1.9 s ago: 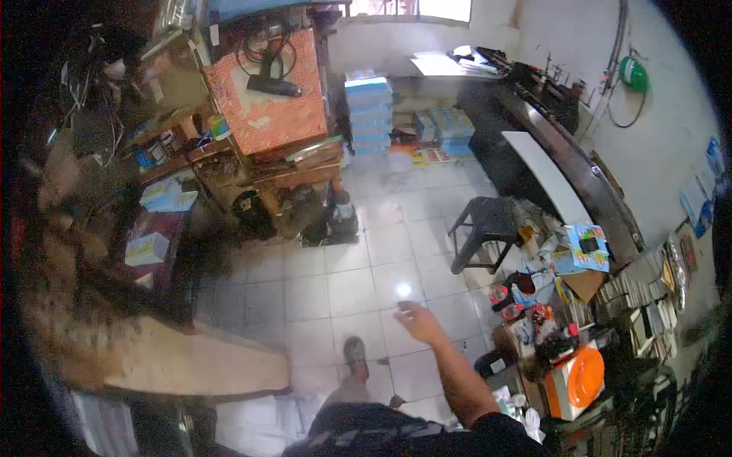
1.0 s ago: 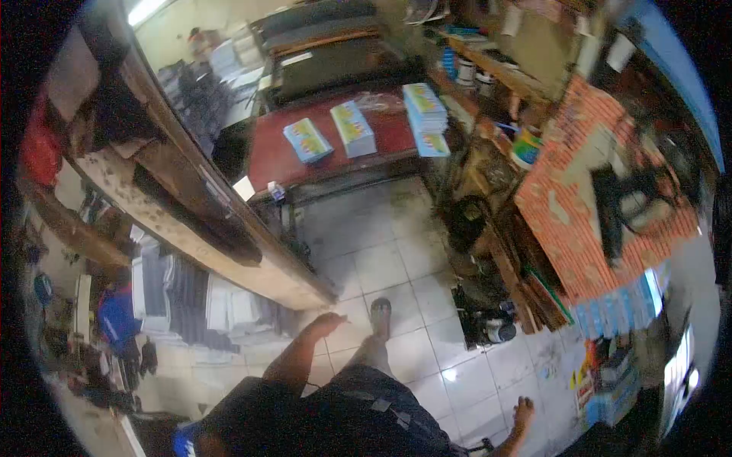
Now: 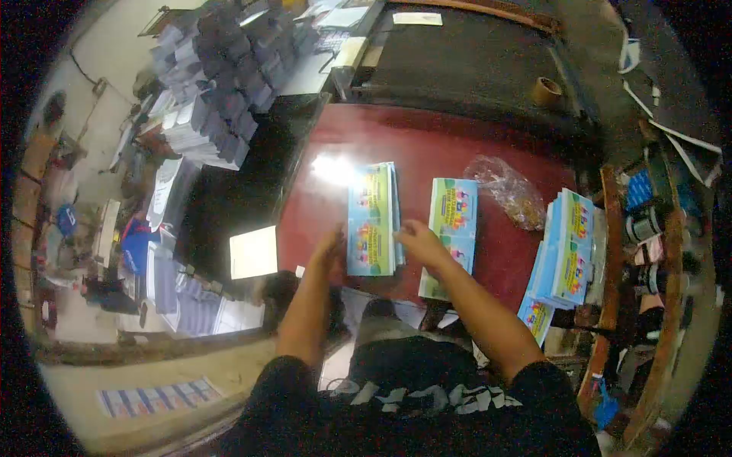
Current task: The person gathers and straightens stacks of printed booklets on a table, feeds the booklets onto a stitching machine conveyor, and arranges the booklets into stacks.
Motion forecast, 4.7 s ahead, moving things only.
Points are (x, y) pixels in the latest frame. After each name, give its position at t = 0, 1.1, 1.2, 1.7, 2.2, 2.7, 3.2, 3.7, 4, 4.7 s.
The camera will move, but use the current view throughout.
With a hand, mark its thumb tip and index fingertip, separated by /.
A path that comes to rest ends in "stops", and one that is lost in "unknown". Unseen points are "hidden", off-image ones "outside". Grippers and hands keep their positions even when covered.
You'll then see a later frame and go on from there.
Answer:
thin stack of blue and green booklets: (373, 219) (335, 205) (315, 201) (327, 202) (349, 177) (337, 188) (331, 200) (328, 185) (329, 190) (332, 198)
left hand: (338, 220)/(346, 228) (329, 200)/(331, 202) (317, 204)/(317, 205) (319, 196)/(318, 199) (336, 197)/(330, 176) (337, 204)/(321, 182) (333, 211)/(326, 190) (332, 208)/(328, 200) (335, 195)/(336, 194) (334, 206)/(332, 195)
right hand: (395, 234)/(403, 224) (383, 186)/(388, 180) (370, 162)/(371, 157) (336, 205)/(351, 182) (355, 194)/(365, 166) (345, 214)/(359, 170) (361, 218)/(359, 174) (367, 176)/(357, 167) stops

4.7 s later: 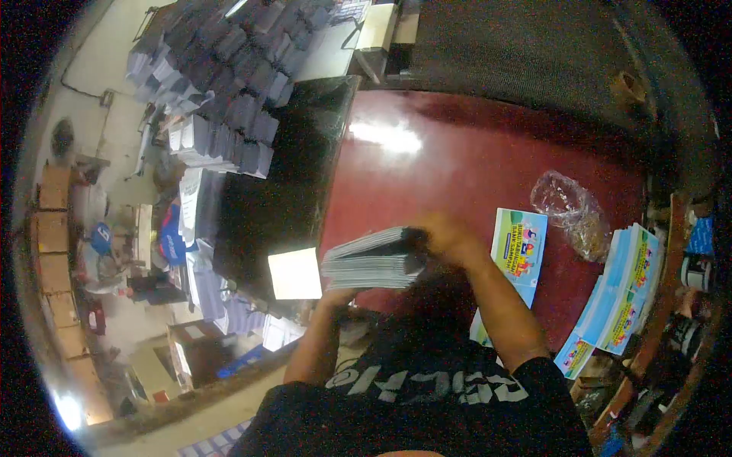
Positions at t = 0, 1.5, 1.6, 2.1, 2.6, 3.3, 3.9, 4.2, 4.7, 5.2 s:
thin stack of blue and green booklets: (373, 259) (380, 191) (380, 201) (407, 204) (405, 217) (406, 220) (414, 233) (410, 245) (394, 229) (409, 189)
left hand: (376, 271)/(373, 251) (370, 223)/(356, 200) (376, 238)/(359, 203) (387, 256)/(338, 190) (397, 248)/(377, 201) (392, 243)/(385, 206) unknown
right hand: (415, 238)/(401, 224) (393, 227)/(400, 211) (392, 232)/(402, 204) (420, 241)/(431, 188) (400, 239)/(409, 195) (423, 251)/(424, 227) (411, 256)/(430, 210) (407, 254)/(427, 210) (411, 247)/(430, 203) (418, 219)/(421, 200)

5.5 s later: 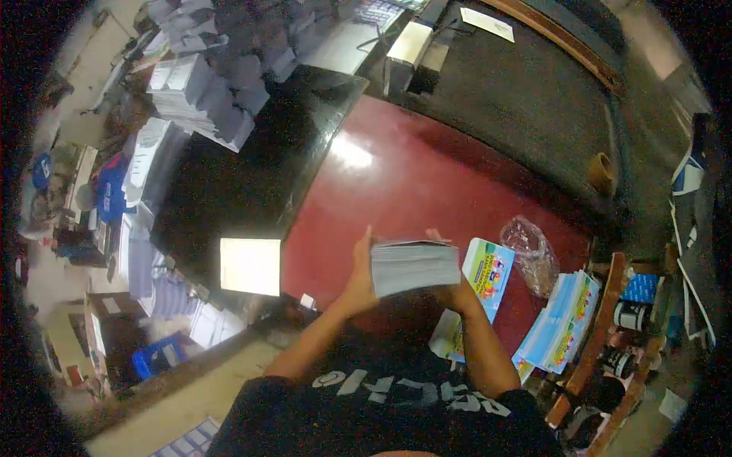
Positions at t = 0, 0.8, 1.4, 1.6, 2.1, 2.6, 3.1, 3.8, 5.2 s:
thin stack of blue and green booklets: (414, 266) (394, 257) (407, 247) (405, 247) (404, 250) (402, 253) (399, 251) (412, 246) (422, 251)
right hand: (422, 282)/(436, 237) (380, 309)/(402, 228) (392, 307)/(411, 246) (392, 306)/(406, 248) (389, 296)/(408, 252) (376, 303)/(400, 252) (370, 316)/(394, 245) (364, 326)/(389, 250) (464, 292)/(451, 218)

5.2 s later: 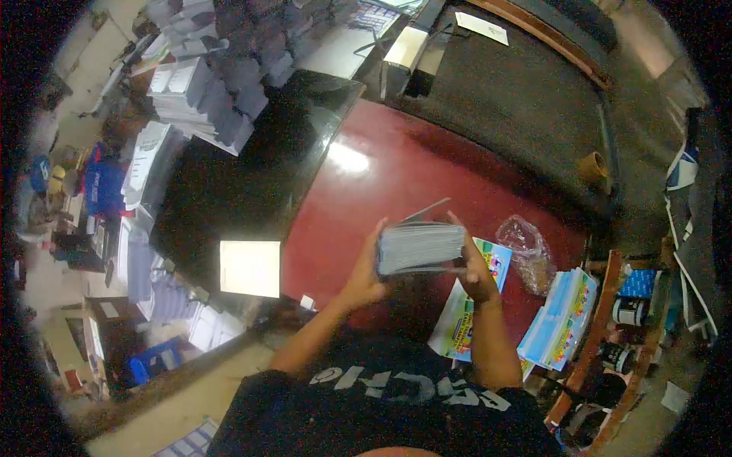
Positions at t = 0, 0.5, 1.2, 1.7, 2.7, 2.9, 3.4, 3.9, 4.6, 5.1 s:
thin stack of blue and green booklets: (420, 247) (415, 243) (331, 246) (356, 239) (357, 228) (362, 240) (360, 239) (358, 248) (405, 265) (413, 254)
left hand: (408, 283)/(381, 220) (401, 268)/(392, 232) (303, 260)/(285, 242) (317, 258)/(297, 232) (318, 252)/(304, 237) (312, 267)/(297, 247) (320, 272)/(310, 253) (354, 274)/(348, 261) (392, 284)/(366, 241) (374, 264)/(371, 241)
right hand: (463, 286)/(448, 215) (427, 257)/(422, 233) (379, 259)/(374, 236) (404, 249)/(406, 215) (410, 229)/(415, 199) (418, 236)/(421, 203) (360, 252)/(350, 220) (382, 261)/(382, 236) (410, 272)/(411, 242) (428, 266)/(424, 240)

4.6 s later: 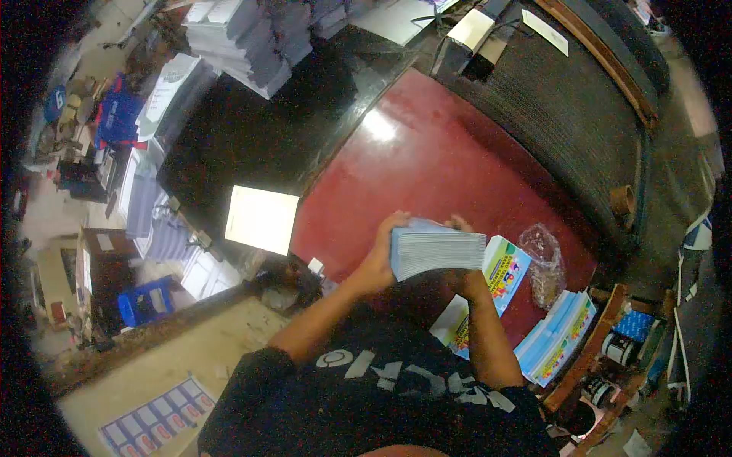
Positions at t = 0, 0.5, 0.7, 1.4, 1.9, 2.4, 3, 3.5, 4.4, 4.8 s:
thin stack of blue and green booklets: (437, 251) (444, 241) (400, 228) (383, 238) (384, 237) (497, 309) (497, 304) (472, 292) (439, 263) (477, 317)
thick stack of blue and green booklets: (489, 288) (489, 288) (489, 288) (489, 288) (489, 288) (489, 288) (489, 288) (487, 302) (453, 285) (481, 291)
left hand: (419, 268)/(403, 217) (402, 242)/(406, 218) (387, 240)/(396, 218) (364, 246)/(370, 220) (321, 241)/(306, 207) (488, 307)/(486, 298) (499, 308)/(492, 312) (477, 298)/(468, 298) (453, 282)/(450, 270) (455, 313)/(483, 278)
right hand: (439, 259)/(447, 228) (455, 256)/(456, 229) (487, 248)/(499, 221) (407, 255)/(404, 224) (397, 252)/(393, 228) (504, 317)/(511, 307) (494, 322)/(496, 303) (505, 283)/(494, 282) (449, 284)/(439, 279) (513, 325)/(520, 316)

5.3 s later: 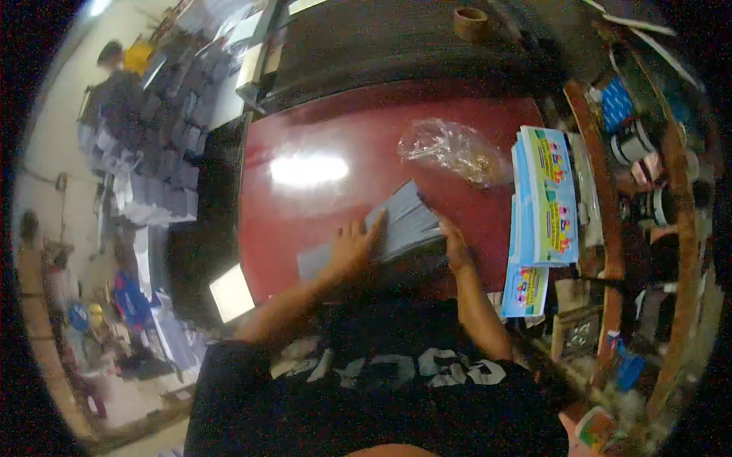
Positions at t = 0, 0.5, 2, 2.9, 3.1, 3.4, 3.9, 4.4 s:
thin stack of blue and green booklets: (382, 249) (374, 286) (371, 289) (376, 288) (377, 295) (372, 291) (370, 287) (368, 283)
thick stack of blue and green booklets: (377, 226) (375, 252) (371, 253) (379, 255) (379, 264) (374, 264) (369, 265) (348, 258)
left hand: (372, 261)/(381, 213) (357, 279)/(364, 234) (313, 262)/(313, 243) (290, 267)/(318, 263) (291, 274)/(308, 268) (315, 267)/(332, 267) (327, 293)/(318, 261) (329, 327)/(338, 314)
right hand: (441, 225)/(433, 214) (436, 219)/(421, 223) (422, 251)/(431, 221) (447, 237)/(426, 238) (448, 244)/(429, 236) (439, 276)/(435, 241) (423, 294)/(412, 265) (413, 233)/(408, 226)

